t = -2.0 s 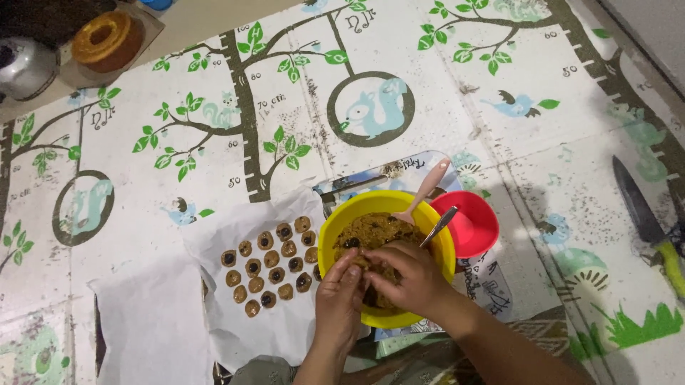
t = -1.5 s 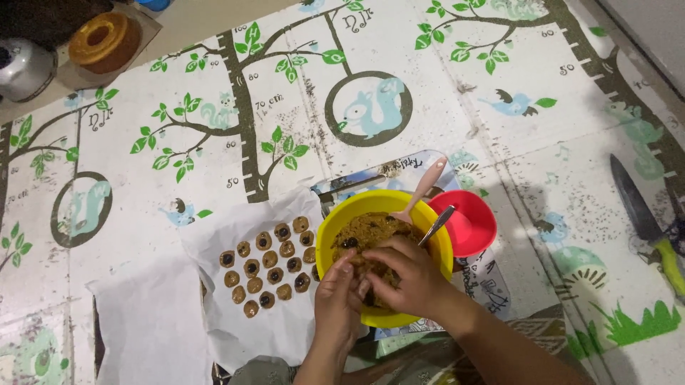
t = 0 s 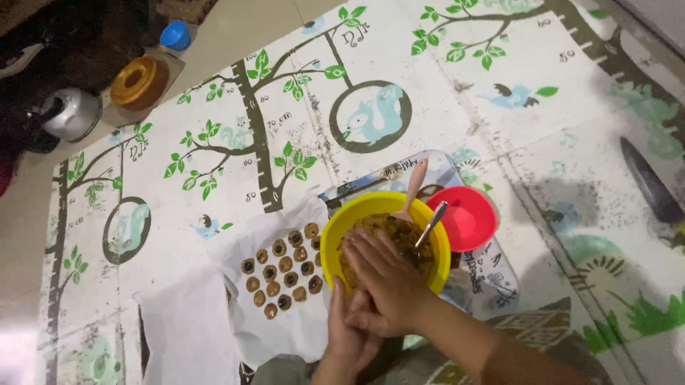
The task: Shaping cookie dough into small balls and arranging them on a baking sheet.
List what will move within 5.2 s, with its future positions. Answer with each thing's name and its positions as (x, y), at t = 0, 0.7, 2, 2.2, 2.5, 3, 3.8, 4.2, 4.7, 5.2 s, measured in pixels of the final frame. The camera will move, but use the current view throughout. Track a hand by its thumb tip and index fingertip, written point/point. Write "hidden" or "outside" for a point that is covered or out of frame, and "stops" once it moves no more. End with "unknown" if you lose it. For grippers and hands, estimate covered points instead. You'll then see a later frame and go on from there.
left hand: (336, 282)/(390, 275) (333, 266)/(377, 268) (328, 261)/(373, 256) (320, 274)/(369, 286) (335, 284)/(354, 299) (332, 273)/(338, 250) (341, 300)/(352, 249) (337, 296)/(349, 250) (335, 304)/(351, 250) (336, 301)/(351, 247)
right hand: (344, 318)/(345, 245) (347, 304)/(338, 260) (324, 347)/(317, 306) (347, 303)/(346, 246) (343, 307)/(340, 251) (349, 303)/(340, 266) (355, 304)/(346, 261) (348, 317)/(341, 265) (349, 317)/(341, 260) (349, 310)/(345, 255)

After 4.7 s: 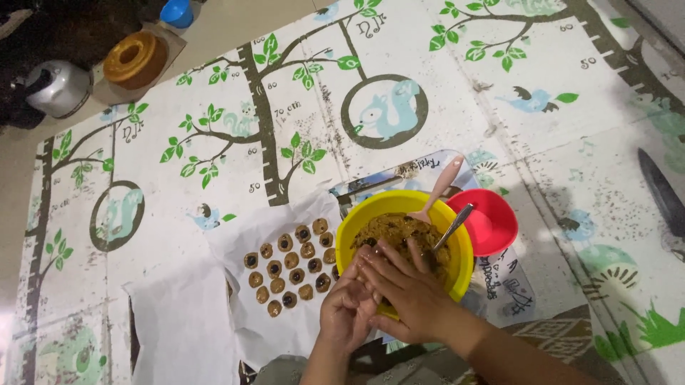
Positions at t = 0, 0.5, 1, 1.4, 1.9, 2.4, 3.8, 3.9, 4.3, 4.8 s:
cookie dough ball: (365, 275) (364, 273) (366, 271) (368, 269) (370, 267) (376, 268) stops
left hand: (355, 308)/(370, 251) (356, 305)/(370, 248) (350, 304)/(365, 247) (343, 304)/(360, 243) (345, 302)/(366, 246) (366, 321)/(376, 246) (370, 273)/(372, 254) (370, 272)/(373, 254) (373, 277)/(376, 258) (376, 282)/(367, 247)
right hand: (370, 322)/(361, 262) (370, 315)/(365, 257) (368, 323)/(359, 263) (363, 328)/(359, 272) (385, 279)/(382, 234) (376, 285)/(378, 264) (391, 271)/(387, 261) (390, 272)/(387, 261) (390, 277)/(383, 237) (388, 274)/(390, 262)

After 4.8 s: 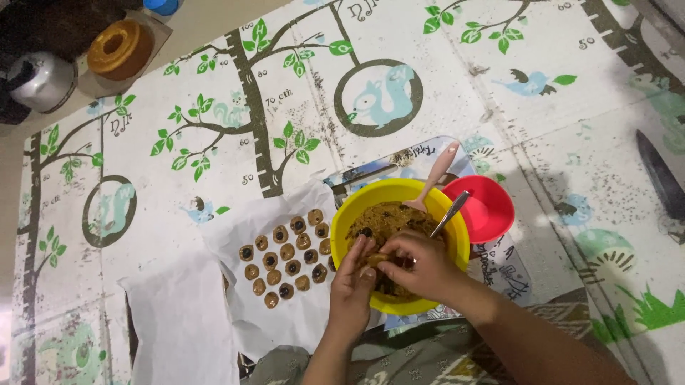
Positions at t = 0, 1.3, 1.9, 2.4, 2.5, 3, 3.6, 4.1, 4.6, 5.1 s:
cookie dough ball: (375, 260) (374, 262) (358, 276) hidden hidden hidden hidden (345, 273) (353, 276) (357, 274)
left hand: (373, 274)/(363, 238) (358, 269)/(369, 245) (317, 263)/(363, 244) (305, 269)/(354, 244) (304, 270)/(354, 242) (313, 271)/(363, 245) (302, 274)/(356, 244) (293, 270)/(349, 237) (305, 279)/(352, 244) (302, 279)/(355, 245)
right hand: (385, 266)/(387, 253) (381, 276)/(388, 265) (367, 295)/(367, 254) (357, 337)/(347, 276) (355, 337)/(347, 277) (361, 330)/(350, 272) (363, 329)/(357, 269) (355, 336)/(348, 274) (359, 309)/(359, 246) (368, 287)/(371, 279)

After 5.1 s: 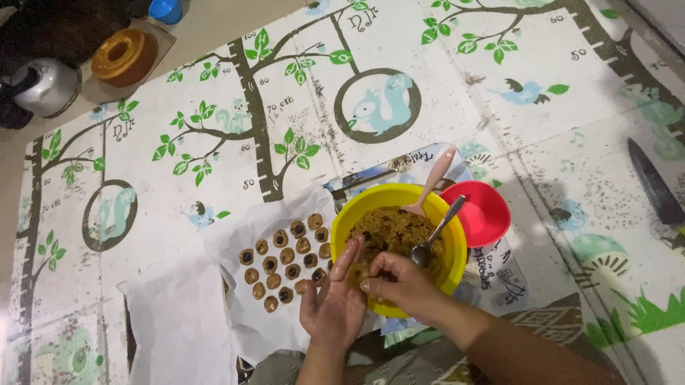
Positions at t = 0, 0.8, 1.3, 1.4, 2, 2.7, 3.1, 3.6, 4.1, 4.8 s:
cookie dough ball: (359, 275) (364, 268) (339, 288) (333, 293) (339, 293) (351, 292) (355, 291) (363, 276) (297, 283) (339, 285)
left hand: (304, 279)/(357, 245) (305, 268)/(346, 240) (289, 270)/(342, 239) (290, 271)/(340, 240) (311, 266)/(346, 241) (293, 281)/(351, 241) (312, 281)/(352, 240) (353, 274)/(365, 261) (296, 290)/(297, 280) (344, 287)/(344, 279)
right hand: (369, 288)/(372, 280) (373, 285)/(375, 272) (348, 356)/(331, 294) (349, 351)/(340, 294) (355, 344)/(341, 289) (365, 306)/(356, 275) (365, 305)/(358, 280) (368, 295)/(370, 268) (392, 256)/(391, 226) (391, 256)/(387, 227)

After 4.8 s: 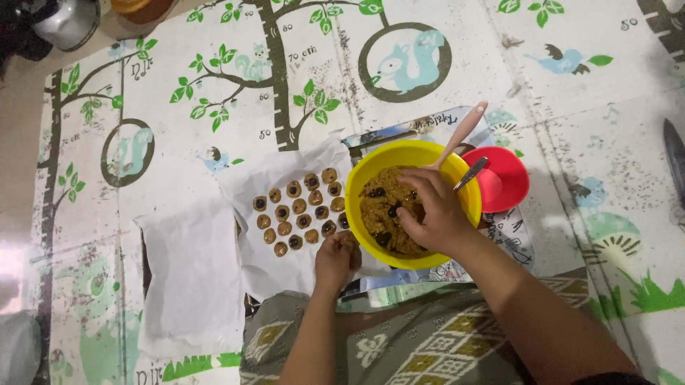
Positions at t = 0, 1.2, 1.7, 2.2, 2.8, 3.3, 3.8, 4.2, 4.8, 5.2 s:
metal spoon: (461, 183) (445, 190) (447, 200) (438, 193) (436, 202) (436, 203) (445, 191) (422, 200) (414, 210) (443, 204)
left hand: (350, 241)/(350, 235) (314, 223)/(354, 199) (299, 223)/(342, 196) (301, 222)/(345, 195) (313, 223)/(346, 197) (316, 223)/(347, 197) (321, 219)/(349, 196) (382, 233)/(366, 207) (359, 222)/(358, 207) (369, 225)/(370, 211)
right hand: (400, 208)/(399, 178) (458, 181)/(470, 186) (460, 194)/(459, 201) (448, 201)/(452, 202) (444, 204)/(442, 205) (444, 204)/(443, 212) (465, 184)/(460, 199) (438, 201)/(431, 207) (427, 210)/(427, 213) (453, 191)/(457, 204)

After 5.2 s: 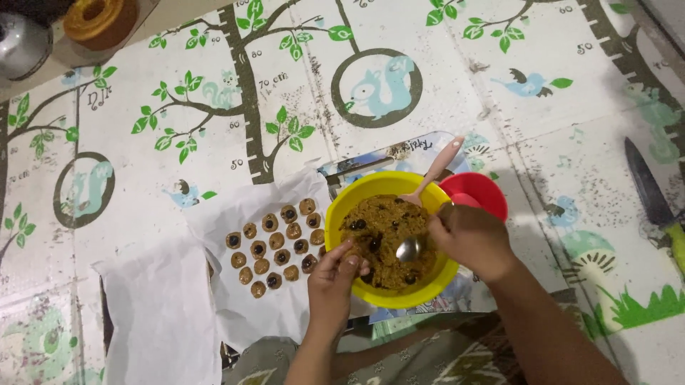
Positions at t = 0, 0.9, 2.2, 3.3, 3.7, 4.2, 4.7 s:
metal spoon: (428, 235) (433, 209) stops
cookie dough piece: (354, 257) (370, 260) (370, 261) (369, 260) (351, 251) (365, 255) (366, 256)
left hand: (354, 260)/(353, 244) (360, 261)/(372, 245) (368, 263)/(379, 249) (370, 269)/(371, 253) (344, 259)/(348, 241) (360, 264)/(360, 244) (367, 266)/(365, 243)
right hand: (437, 221)/(441, 233) (375, 271)/(371, 250) (366, 283)/(363, 242) (376, 263)/(381, 255) (383, 265)/(383, 259) (372, 271)/(363, 249) (372, 263)/(364, 249)

